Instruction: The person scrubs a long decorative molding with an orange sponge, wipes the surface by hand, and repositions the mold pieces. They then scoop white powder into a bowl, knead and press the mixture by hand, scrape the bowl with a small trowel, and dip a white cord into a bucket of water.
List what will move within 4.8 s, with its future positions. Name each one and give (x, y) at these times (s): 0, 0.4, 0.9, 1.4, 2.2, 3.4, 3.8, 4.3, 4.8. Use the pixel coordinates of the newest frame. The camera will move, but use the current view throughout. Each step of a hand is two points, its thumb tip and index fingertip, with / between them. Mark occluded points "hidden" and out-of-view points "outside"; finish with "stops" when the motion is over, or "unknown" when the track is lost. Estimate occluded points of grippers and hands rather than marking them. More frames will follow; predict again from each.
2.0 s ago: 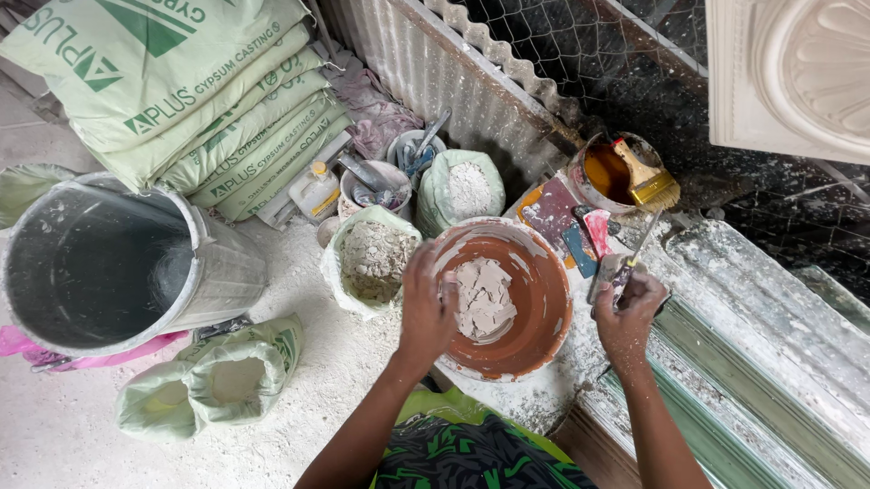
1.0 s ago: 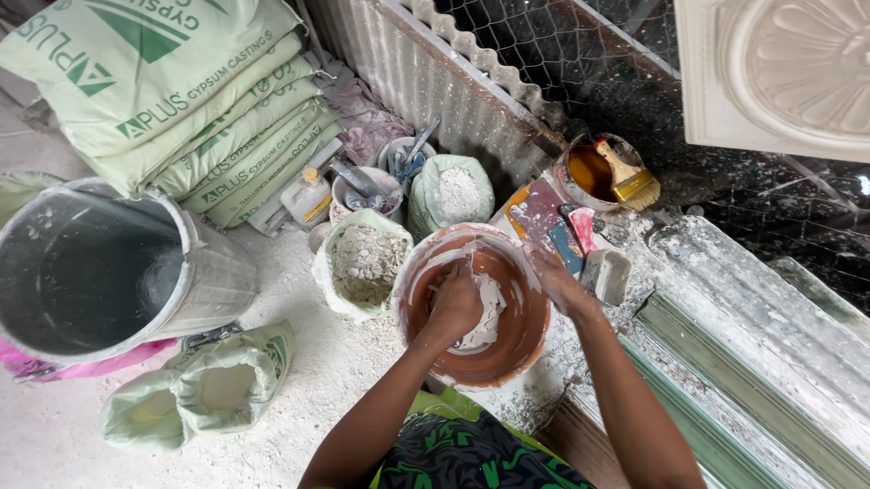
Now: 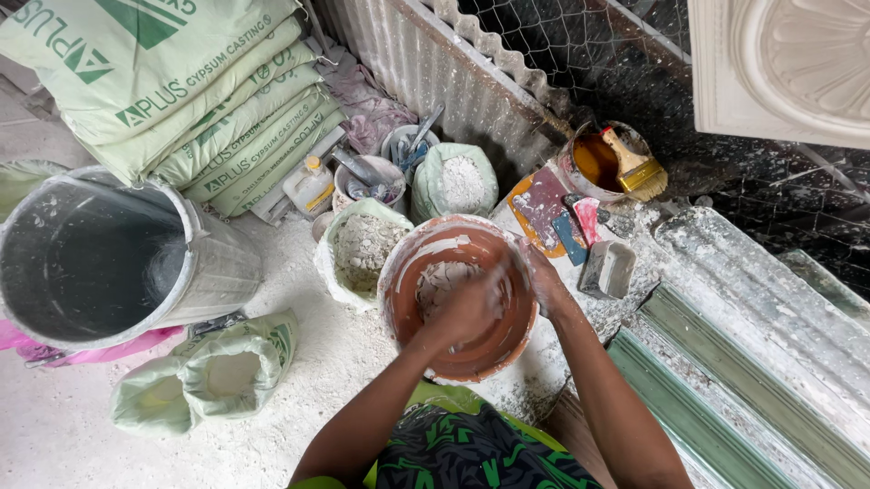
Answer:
terracotta-colored plastic bowl: (458, 297) (457, 299) (455, 296) (460, 297) (459, 298) (462, 287) (468, 267) (461, 267) (459, 268)
small metal trowel: (495, 283) (503, 296) (485, 259) (492, 284) (491, 322) (452, 281) (449, 240) (423, 246) (428, 277)
left hand: (492, 307)/(496, 264) (497, 300)/(506, 276) (482, 275)/(497, 244) (499, 294)/(525, 261) (472, 328)/(494, 315) (440, 309)/(440, 294) (417, 263)/(431, 235) (395, 259)/(405, 234) (395, 262)/(399, 242)
right hand: (528, 242)/(512, 244) (542, 236)/(523, 241) (548, 228)/(508, 230) (544, 233)/(508, 234) (528, 233)/(498, 239) (510, 237)/(497, 221) (478, 204)/(476, 194) (455, 205)/(454, 197) (451, 210)/(450, 202)

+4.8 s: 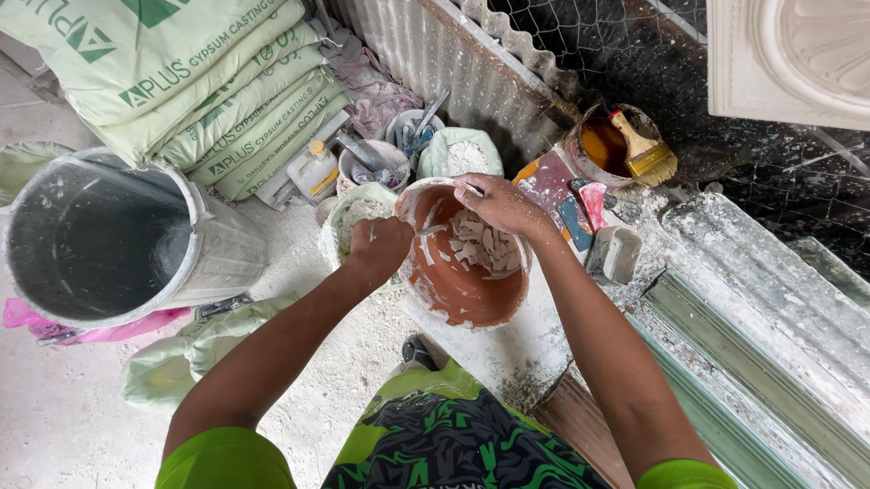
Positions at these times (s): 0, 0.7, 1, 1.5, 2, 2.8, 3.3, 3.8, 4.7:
terracotta-colored plastic bowl: (462, 253) (461, 259) (453, 274) (452, 274) (453, 271) (468, 286) (470, 293) (466, 289) (467, 280)
small metal trowel: (431, 261) (436, 303) (439, 320) (428, 301) (397, 247) (500, 347) (429, 301) (408, 285) (403, 275)
left hand: (398, 246)/(402, 226) (388, 250)/(388, 236) (430, 336)/(421, 331) (406, 316)/(408, 299) (403, 285)/(394, 269) (499, 374)/(486, 370) (411, 321)/(405, 316) (383, 298)/(379, 294) (384, 283)/(375, 278)
right hand: (455, 193)/(454, 186) (446, 203)/(446, 193) (415, 250)/(411, 230) (411, 252)/(407, 233) (413, 246)/(410, 226) (476, 267)/(445, 242) (455, 289)/(428, 255) (436, 279)/(414, 255) (425, 250)/(417, 234)

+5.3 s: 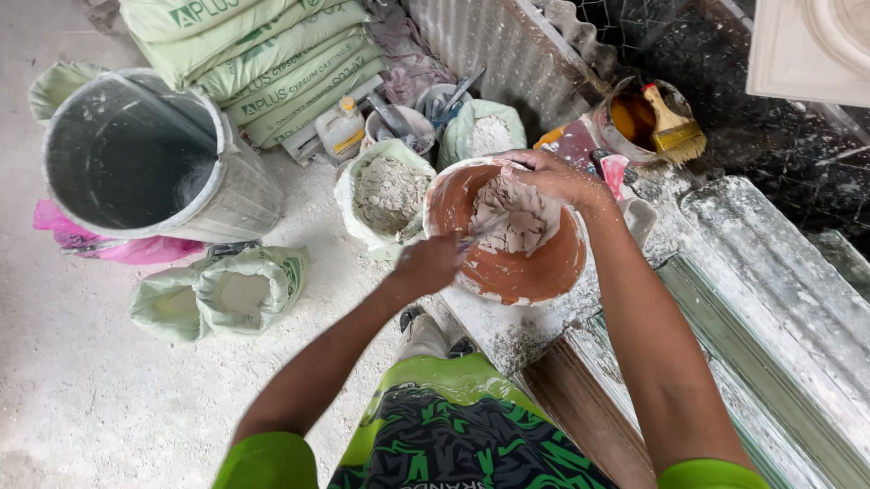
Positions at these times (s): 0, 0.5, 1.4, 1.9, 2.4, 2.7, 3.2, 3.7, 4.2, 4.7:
terracotta-colored plastic bowl: (504, 231) (503, 239) (497, 242) (499, 239) (499, 234) (506, 230) (486, 234) stops
left hand: (458, 259)/(449, 250) (501, 248)/(503, 234) (478, 249)/(479, 241) (506, 256)/(507, 250) (522, 254)/(517, 242) (522, 247)/(530, 233) (488, 219)/(491, 220) (469, 215)/(466, 213) (460, 225)/(465, 211) (448, 232)/(450, 193)
right hand: (502, 177)/(489, 163) (504, 191)/(492, 172) (500, 195)/(489, 179) (497, 190)/(484, 177) (495, 186)/(486, 172) (519, 177)/(510, 165) (486, 179)/(476, 164) (488, 178)/(480, 166) (481, 176)/(475, 164) (492, 174)/(486, 161)

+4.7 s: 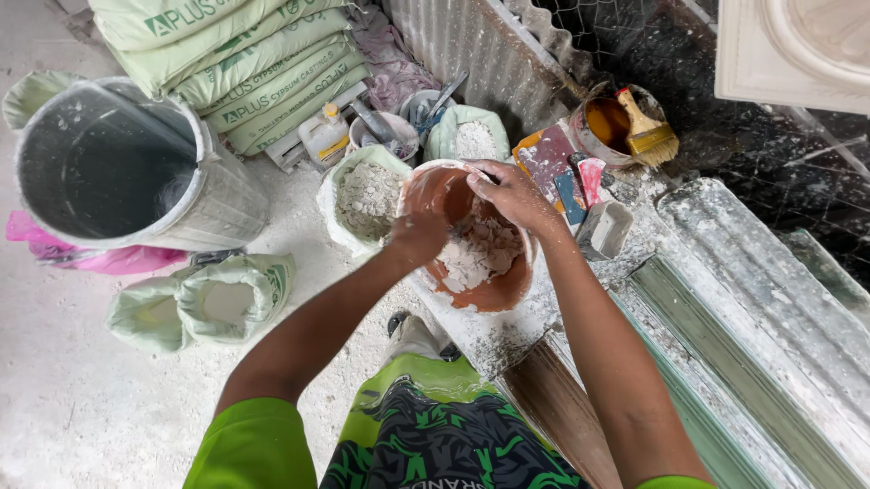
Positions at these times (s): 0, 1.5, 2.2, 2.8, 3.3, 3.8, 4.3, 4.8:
small metal trowel: (450, 232) hidden hidden hidden hidden hidden hidden (440, 269)
left hand: (431, 238)/(432, 198) (520, 264)/(513, 263) (490, 276)/(488, 257) (480, 264)/(478, 264) (479, 274)/(477, 260) (481, 290)/(480, 280) (455, 278)/(464, 251) (420, 282)/(423, 262)
right hand: (471, 179)/(465, 166) (497, 192)/(491, 176) (490, 195)/(482, 178) (492, 201)/(485, 183) (482, 197)/(476, 183) (490, 193)/(486, 175) (489, 187)/(489, 167) (506, 179)/(508, 164)

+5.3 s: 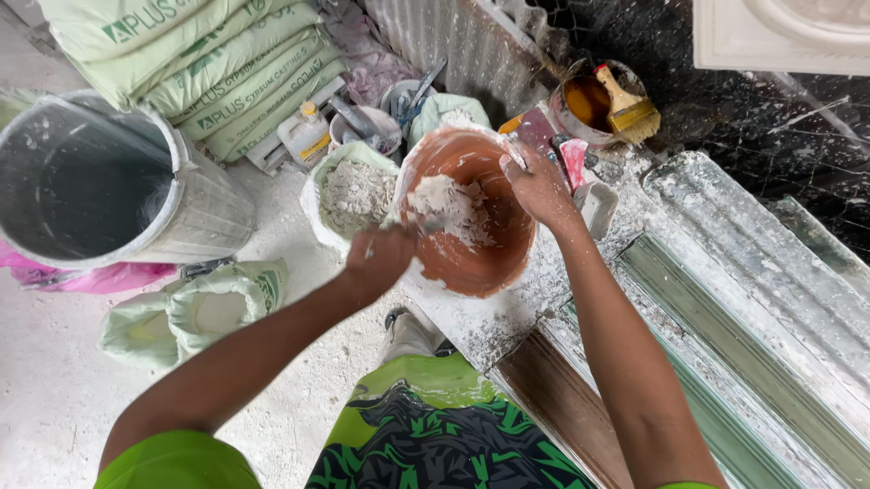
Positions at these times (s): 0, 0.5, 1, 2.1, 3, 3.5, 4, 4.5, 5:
terracotta-colored plastic bowl: (468, 209) (467, 213) (484, 191) (485, 214) (487, 229) (466, 233) (440, 220) (432, 215) (432, 213)
small metal trowel: (421, 225) (417, 254) (469, 272) (433, 155) (500, 225) (492, 233) hidden hidden hidden
left hand: (394, 258)/(402, 233) (411, 273)/(409, 245) (456, 312)/(444, 283) (376, 145)/(416, 137) (494, 246)/(491, 252) (485, 246)/(486, 253) (442, 233)/(445, 237) (444, 232)/(436, 226) (445, 214)/(441, 220)
right hand: (504, 158)/(516, 142) (509, 161)/(512, 150) (546, 159)/(553, 145) (534, 178)/(534, 161) (560, 209)/(559, 195) (515, 198)/(511, 188) (468, 171)/(467, 166) (457, 164)/(464, 154) (468, 166)/(476, 157)

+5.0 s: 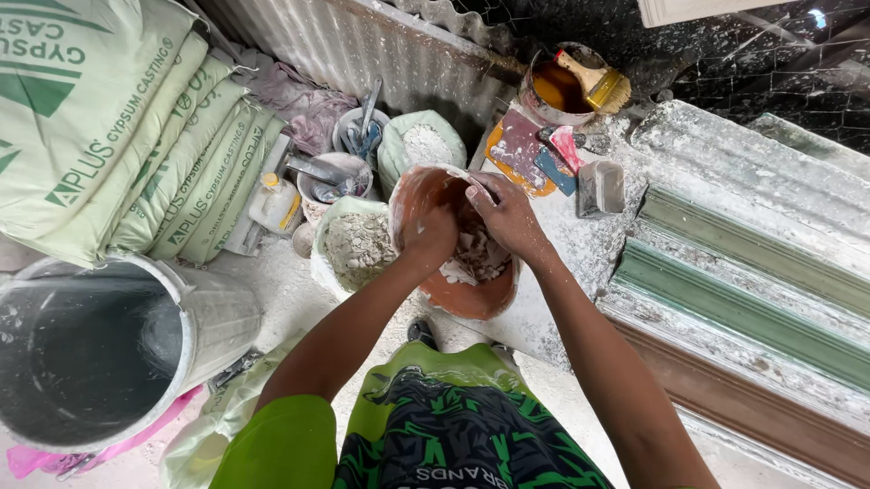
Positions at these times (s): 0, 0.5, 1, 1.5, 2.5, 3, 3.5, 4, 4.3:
terracotta-colored plastic bowl: (455, 242) (461, 240) (466, 233) (469, 243) (467, 249) (514, 242) (565, 251) (572, 251) (569, 238)
small metal trowel: hidden hidden hidden (464, 265) (496, 244) (514, 233) (443, 220) (450, 251) (468, 287)
left hand: (452, 231)/(448, 237) (467, 248)/(462, 241) (480, 296)/(470, 286) (453, 287)/(445, 287) (482, 269)/(478, 273) (502, 247)/(491, 242) (448, 244)/(433, 236) (466, 280)/(449, 250) (473, 312)/(456, 285)
right hand: (474, 187)/(473, 175) (482, 187)/(485, 174) (490, 179)/(491, 167) (505, 200)/(505, 183) (494, 206)/(495, 186) (587, 214)/(586, 200) (602, 297)/(622, 277) (606, 300)/(621, 282) (610, 282)/(618, 259)

